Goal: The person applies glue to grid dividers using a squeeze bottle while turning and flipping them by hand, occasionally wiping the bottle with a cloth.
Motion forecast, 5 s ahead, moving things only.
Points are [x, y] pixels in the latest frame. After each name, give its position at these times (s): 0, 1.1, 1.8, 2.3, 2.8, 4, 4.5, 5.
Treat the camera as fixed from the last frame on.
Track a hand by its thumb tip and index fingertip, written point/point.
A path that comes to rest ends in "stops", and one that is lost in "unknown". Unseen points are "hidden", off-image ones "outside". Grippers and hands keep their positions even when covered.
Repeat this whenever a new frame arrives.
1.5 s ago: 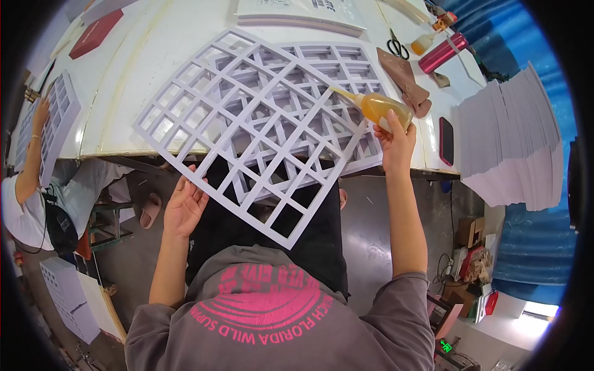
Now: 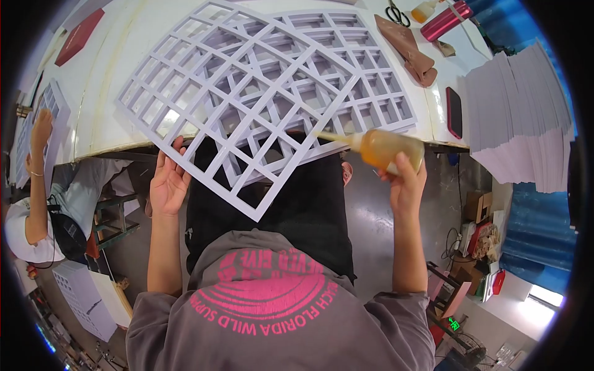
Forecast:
squeeze bottle of amber glue: [390, 151] [413, 88] [415, 90] [414, 89] [414, 91] [389, 75] [358, 60] [317, 45]
white grid divider: [241, 100] [236, 23] outside outside stops
left hand: [165, 161]/[167, 139] [158, 89]/[158, 68] outside [224, 52]/[223, 34] [172, 88]/[167, 76] [184, 91]/[175, 78] unknown
right hand: [400, 154]/[401, 145] [432, 107]/[414, 87] [434, 111]/[416, 91] [433, 109]/[414, 88] [435, 113]/[418, 94] [415, 96]/[401, 81] unknown

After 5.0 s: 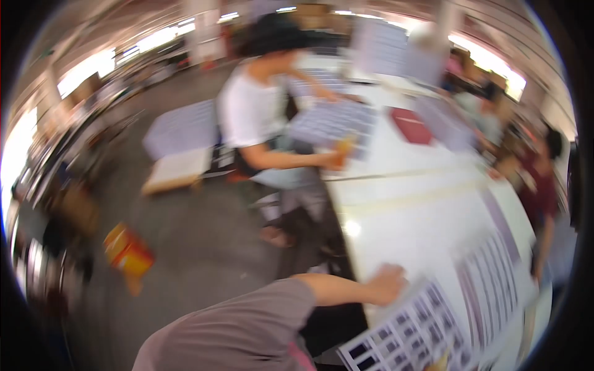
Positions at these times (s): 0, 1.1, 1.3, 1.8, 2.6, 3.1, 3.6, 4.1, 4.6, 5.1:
squeeze bottle of amber glue: [438, 364] outside stops

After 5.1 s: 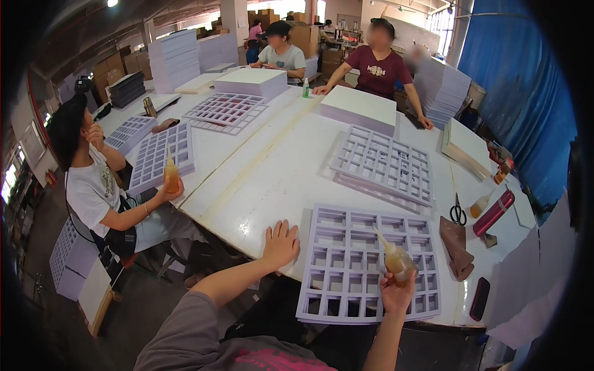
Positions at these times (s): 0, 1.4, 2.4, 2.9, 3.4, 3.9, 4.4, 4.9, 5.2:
squeeze bottle of amber glue: [398, 263] [398, 264] [398, 271] [443, 263] [427, 241] [417, 247] [372, 276] [342, 293] [440, 273]
white grid divider: [369, 262] [369, 262] [371, 261] [362, 299] [358, 296] [358, 297] [362, 297] [363, 294] [358, 286]
left hand: [296, 241]/[294, 227] [297, 241]/[295, 227] [319, 272]/[318, 262] [318, 341]/[329, 339] [317, 341]/[329, 340] [318, 340]/[329, 339] [318, 341]/[330, 339] [318, 338]/[328, 331] [309, 322]/[321, 326]
right hand: [416, 270]/[401, 263] [414, 269]/[401, 262] [418, 279]/[406, 269] [445, 265]/[454, 265] [430, 240]/[438, 243] [421, 247]/[427, 249] [376, 278]/[384, 274] [354, 295]/[351, 290] [445, 275]/[447, 276]

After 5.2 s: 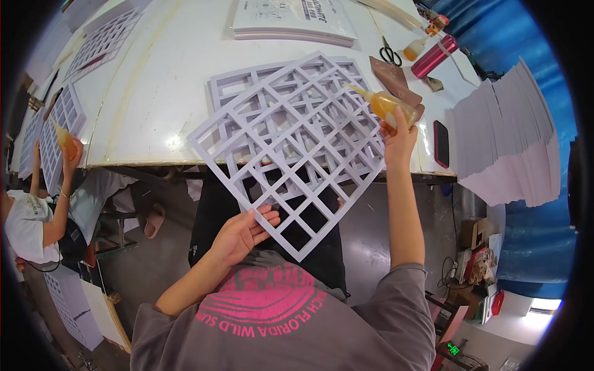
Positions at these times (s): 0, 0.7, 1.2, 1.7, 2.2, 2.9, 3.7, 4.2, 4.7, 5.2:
squeeze bottle of amber glue: [391, 109] [380, 118] [324, 168] [367, 155] [417, 148] [327, 209] [426, 177] [370, 211] [316, 234] [255, 93]
white grid divider: [295, 147] [291, 148] [290, 145] [287, 137] [294, 131] [288, 136] [296, 134] [292, 136] [281, 136] [254, 153]
left hand: [251, 210]/[268, 208] [267, 224]/[277, 218] [269, 226]/[279, 219] [231, 199]/[246, 191] [239, 210]/[243, 191] [245, 215]/[243, 190] [227, 201]/[231, 182] [227, 201]/[231, 183] [212, 199]/[226, 183] [181, 201]/[195, 191]
right hand: [399, 109]/[400, 113] [388, 118]/[391, 120] [330, 171]/[340, 159] [384, 161]/[375, 155] [424, 150]/[426, 154] [329, 216]/[343, 201] [433, 181]/[434, 183] [379, 216]/[383, 209] [327, 245]/[326, 215] [261, 90]/[270, 88]

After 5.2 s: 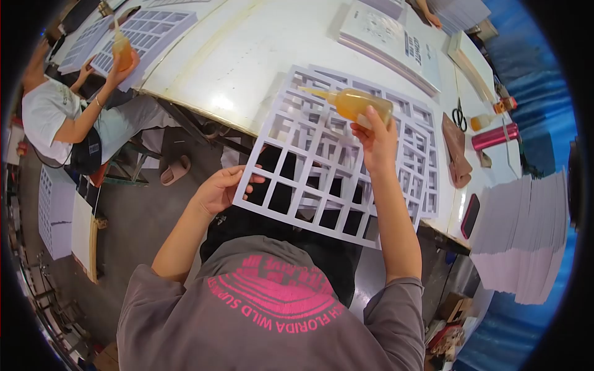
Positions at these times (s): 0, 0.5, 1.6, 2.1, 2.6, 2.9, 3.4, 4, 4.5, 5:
squeeze bottle of amber glue: [361, 107] [342, 88] [382, 106] [370, 124] [360, 171] [415, 130] [377, 190] [434, 164] [405, 197] [430, 205]
white grid divider: [329, 158] [314, 161] [313, 153] [308, 150] [310, 146] [318, 145] [319, 146] [326, 142] stops
left hand: [242, 171]/[258, 166] [241, 176]/[255, 167] [228, 174]/[236, 163] [242, 184]/[252, 172] [236, 172]/[246, 162] [245, 173]/[256, 164] [261, 185]/[269, 171] [250, 166]/[259, 153] [258, 174]/[267, 161] [250, 160]/[258, 147]
right hand: [371, 108]/[372, 108] [349, 85]/[354, 86] [392, 105]/[390, 108] [378, 125]/[384, 122] [375, 172]/[369, 161] [423, 132]/[425, 132] [384, 193]/[386, 184] [442, 168]/[442, 168] [414, 201]/[416, 194] [438, 211]/[437, 205]

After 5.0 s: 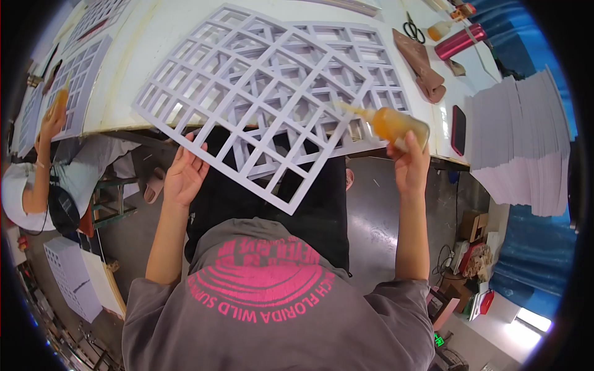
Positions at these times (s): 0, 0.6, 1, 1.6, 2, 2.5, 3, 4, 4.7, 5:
squeeze bottle of amber glue: [399, 128] [411, 141] [365, 208] [431, 87] [442, 101] [446, 104] [446, 101] stops
white grid divider: [252, 97] [262, 100] [261, 106] [254, 97] [273, 86] outside outside stops
left hand: [185, 152]/[190, 135] [187, 152]/[196, 135] [188, 152]/[197, 135] [178, 151]/[186, 137] [176, 144]/[180, 129] [297, 16]/[295, 15] [398, 18]/[401, 11] unknown
right hand: [411, 133]/[409, 127] [420, 144]/[419, 139] [375, 213]/[375, 194] [449, 101]/[428, 86] [452, 116]/[439, 98] [455, 118]/[442, 99] [456, 116]/[442, 97] [453, 115]/[441, 97] [451, 114]/[437, 97] [456, 114]/[440, 95]

